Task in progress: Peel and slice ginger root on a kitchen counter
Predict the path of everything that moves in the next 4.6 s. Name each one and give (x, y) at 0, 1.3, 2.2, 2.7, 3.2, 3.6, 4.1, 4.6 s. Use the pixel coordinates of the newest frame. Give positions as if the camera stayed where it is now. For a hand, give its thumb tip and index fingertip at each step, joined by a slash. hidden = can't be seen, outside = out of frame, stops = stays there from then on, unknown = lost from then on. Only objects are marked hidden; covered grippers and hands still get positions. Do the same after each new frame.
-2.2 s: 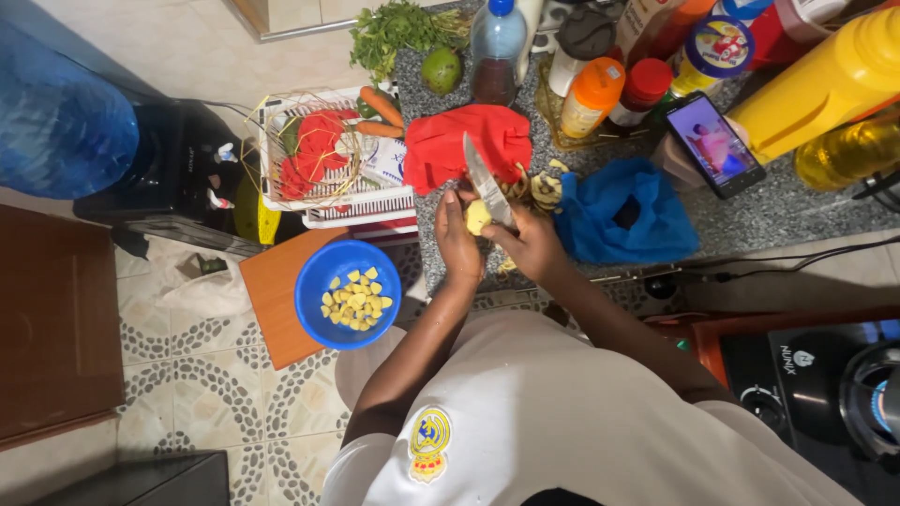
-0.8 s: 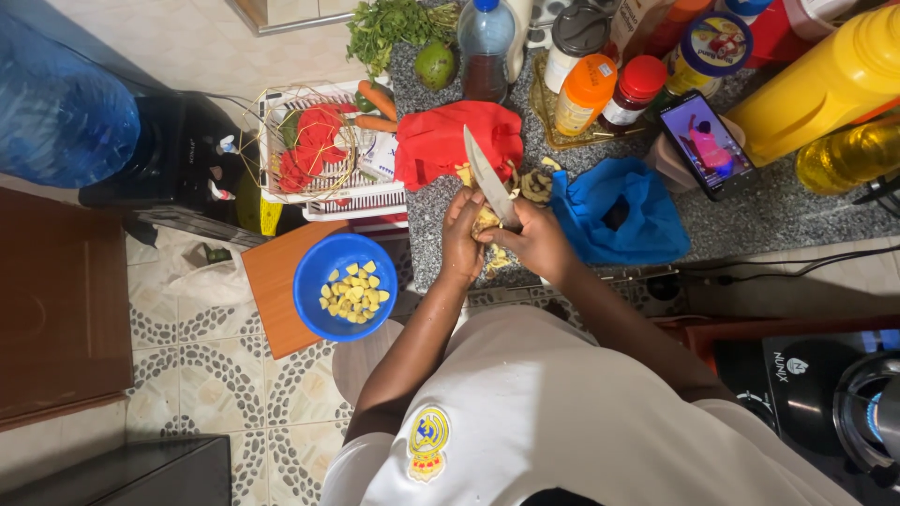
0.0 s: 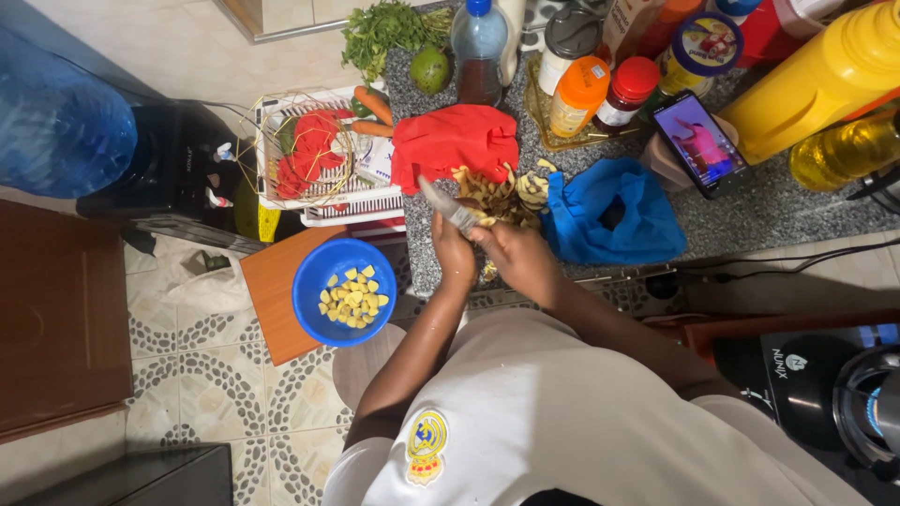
kitchen knife with white handle: (468, 221) (464, 223) (487, 219) (476, 228) (499, 221) (501, 213) (489, 222) (477, 229)
left hand: (450, 206)/(461, 198) (447, 200)/(458, 197) (442, 208)/(468, 218) (439, 211)/(467, 213) (462, 203)/(473, 201) (458, 204)/(488, 211) (446, 210)/(479, 208) (440, 216)/(469, 201)
right hand: (474, 227)/(496, 253) (477, 230)/(481, 261) (459, 239)/(474, 224) (474, 239)/(494, 260) (516, 199)/(508, 261) (470, 234)/(485, 213) (472, 236)/(491, 256) (487, 227)/(491, 268)

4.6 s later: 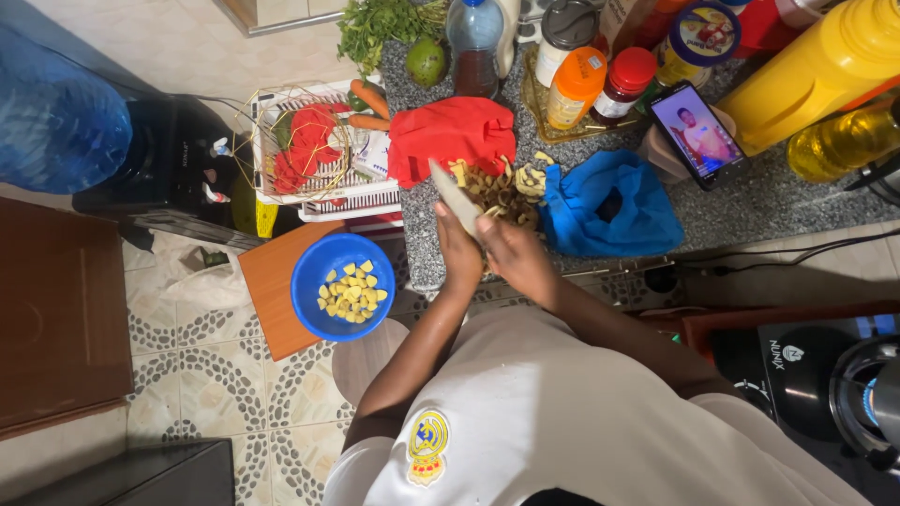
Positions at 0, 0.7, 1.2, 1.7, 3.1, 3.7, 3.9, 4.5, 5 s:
kitchen knife with white handle: (474, 221) (503, 200) (476, 213) (465, 220) (491, 197) (484, 207) (475, 212) (457, 220) (500, 199)
left hand: (437, 208)/(466, 193) (448, 177)/(469, 194) (446, 187)/(462, 187) (468, 210)/(458, 196) (470, 188)/(480, 187) (461, 191)/(473, 193) (459, 197)/(469, 202) (453, 204)/(466, 204) (446, 186)/(479, 197)
right hand: (484, 218)/(489, 260) (470, 227)/(497, 213) (461, 227)/(484, 215) (459, 232)/(474, 245) (467, 224)/(480, 200) (472, 217)/(478, 216) (468, 223)/(476, 219) (463, 231)/(472, 244) (491, 203)/(495, 227)

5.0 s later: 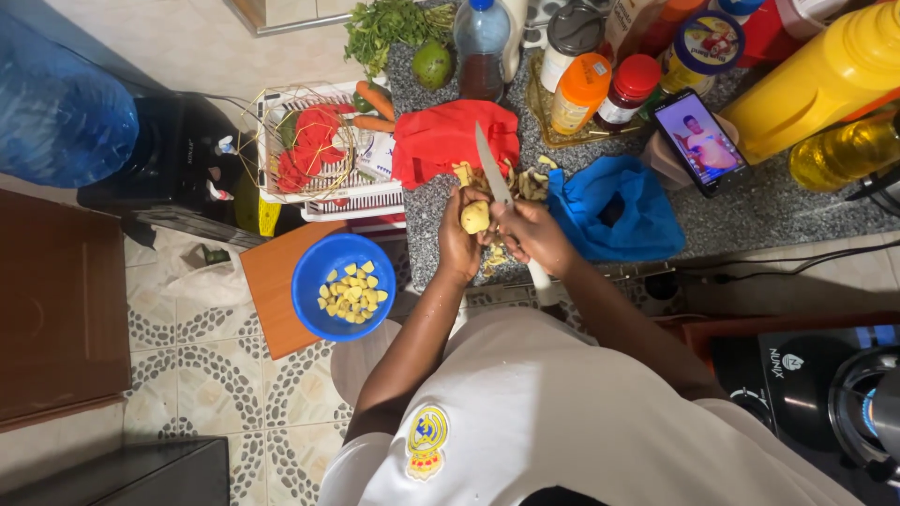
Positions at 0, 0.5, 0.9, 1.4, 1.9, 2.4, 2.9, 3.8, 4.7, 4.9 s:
kitchen knife with white handle: (506, 202) (496, 210) (479, 218) (496, 203) (485, 216) (494, 213) (509, 207) (495, 214) (465, 224) (499, 217)
left hand: (452, 188)/(485, 200) (455, 189)/(476, 204) (455, 197)/(472, 194) (466, 188)/(473, 186) (466, 194)/(474, 190) (446, 189)/(466, 188) (467, 194)/(483, 205) (471, 196)/(484, 189) (439, 192)/(455, 194) (439, 185)/(472, 191)
right hand: (497, 206)/(500, 230) (470, 219)/(501, 221) (471, 225)/(495, 244) (474, 231)/(484, 213) (467, 228)/(488, 231) (504, 194)/(500, 246) (483, 216)/(497, 224) (476, 229)/(506, 233) (470, 222)/(491, 265) (509, 193)/(510, 239)

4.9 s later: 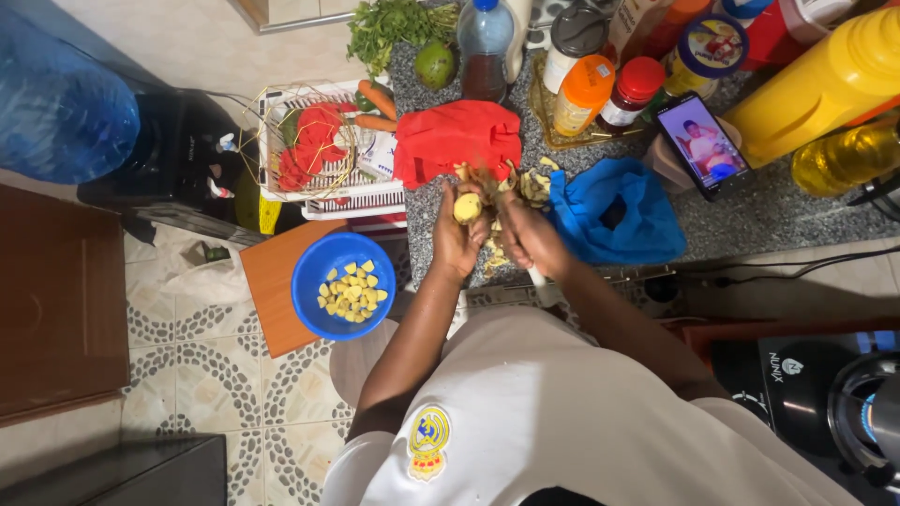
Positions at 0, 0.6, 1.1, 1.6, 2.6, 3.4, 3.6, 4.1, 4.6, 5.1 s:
kitchen knife with white handle: (503, 218) (499, 214) (483, 220) (493, 216) (483, 213) (502, 205) (500, 207) stops
piece of ginger root: (467, 208) (476, 220) (471, 222) (477, 223) (467, 212) (467, 215) (470, 213) (477, 223) (473, 210) (475, 219)
left hand: (443, 185)/(477, 192) (466, 194)/(484, 196) (463, 206)/(478, 207) (466, 194)/(487, 196) (448, 185)/(460, 192) (428, 193)/(469, 201) (450, 187)/(476, 199) (468, 193)/(483, 206) (453, 188)/(480, 196) (465, 180)/(478, 197)
right hand: (513, 194)/(514, 240) (473, 233)/(493, 216) (478, 235)/(499, 236) (476, 237)/(500, 237) (465, 220)/(479, 227) (493, 194)/(500, 223) (476, 224)/(507, 226) (470, 228)/(506, 234) (488, 208)/(501, 245) (473, 239)/(490, 223)

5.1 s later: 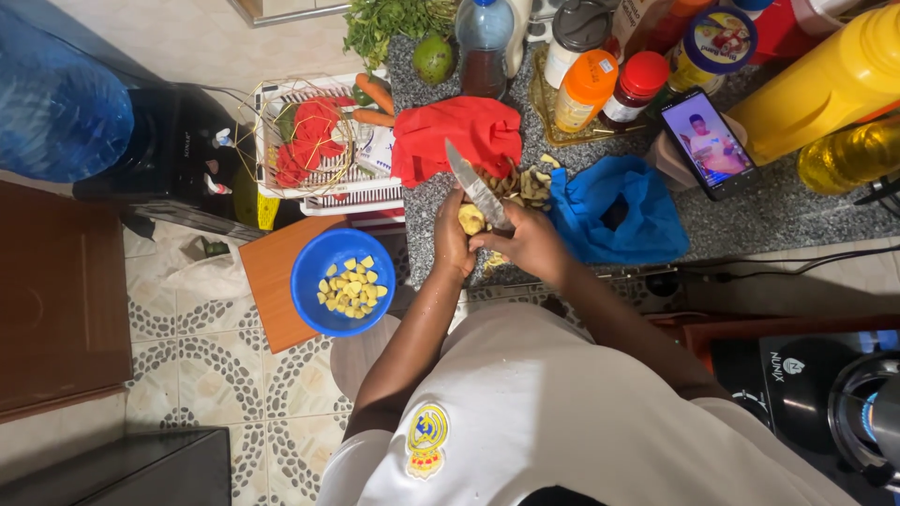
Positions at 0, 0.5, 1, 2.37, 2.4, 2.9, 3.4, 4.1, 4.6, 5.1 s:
kitchen knife with white handle: (492, 209) (487, 227) (492, 233) (485, 251) (484, 251) (500, 249) (512, 257) (523, 256) (516, 237) (522, 213)
piece of ginger root: (471, 218) (426, 202) (422, 201) (429, 192) (430, 192) (439, 194) (454, 200) (455, 188) (467, 197) (475, 207)
left hand: (461, 178)/(475, 195) (395, 173)/(429, 186) (387, 165)/(437, 190) (410, 191)/(430, 183) (412, 192)/(430, 182) (413, 186)/(433, 157) (434, 174)/(459, 190) (456, 191)/(455, 166) (448, 188)/(465, 178) (459, 193)/(472, 185)
right hand: (469, 238)/(487, 221) (500, 240)/(507, 242) (508, 246)/(515, 245) (495, 253)/(504, 287) (497, 253)/(506, 286) (513, 250)/(517, 273) (515, 251)/(527, 287) (524, 246)/(533, 279) (516, 239)/(514, 265) (514, 225)/(511, 232)

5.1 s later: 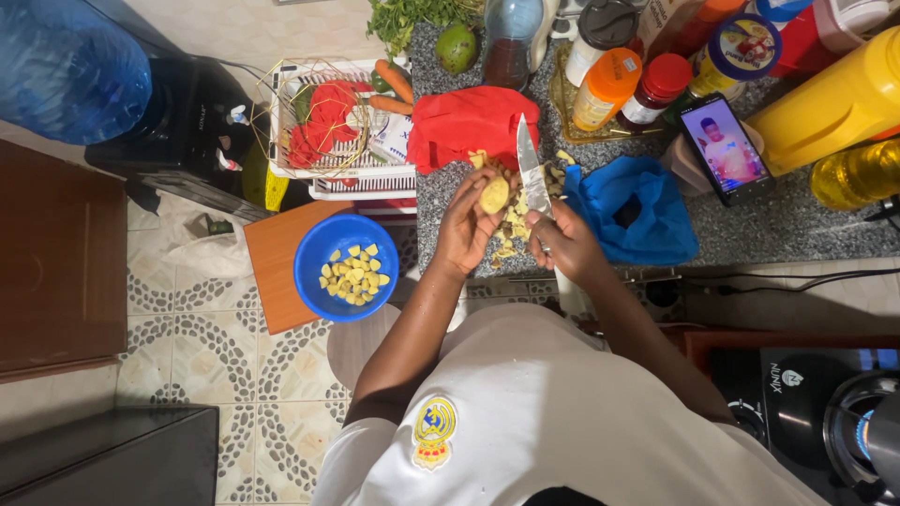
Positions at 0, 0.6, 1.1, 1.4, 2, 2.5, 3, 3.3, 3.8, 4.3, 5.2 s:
kitchen knife with white handle: (540, 205) (525, 206) (497, 204) (476, 209) (477, 248) (537, 243) (554, 212) (580, 199) (600, 196) (618, 207) (600, 207)
piece of ginger root: (494, 195) (502, 225) (487, 221) (485, 211) (473, 218) (411, 243) hidden hidden hidden hidden hidden
blue fabric bag: (629, 212) (629, 212) (629, 212) (629, 212) (629, 212) (629, 212) (629, 212) (629, 212) (565, 200) (602, 199) (613, 210)
left hand: (479, 180)/(492, 173) (496, 187)/(505, 202) (477, 185)/(506, 188) (477, 191)/(502, 193) (457, 190)/(484, 196) (389, 237)/(403, 222) (320, 301)/(333, 294) (305, 292)/(314, 277) (557, 234)/(571, 214) (573, 237)/(567, 220) (577, 252)/(579, 225)
right hand: (531, 216)/(527, 223) (494, 245)/(517, 207) (477, 230)/(497, 210) (480, 223)/(489, 233) (489, 224)/(501, 277) (548, 200)/(529, 244) (580, 184)/(548, 234) (581, 213)/(575, 222) (579, 205)/(587, 204) (610, 216)/(621, 205) (589, 221)/(597, 182)

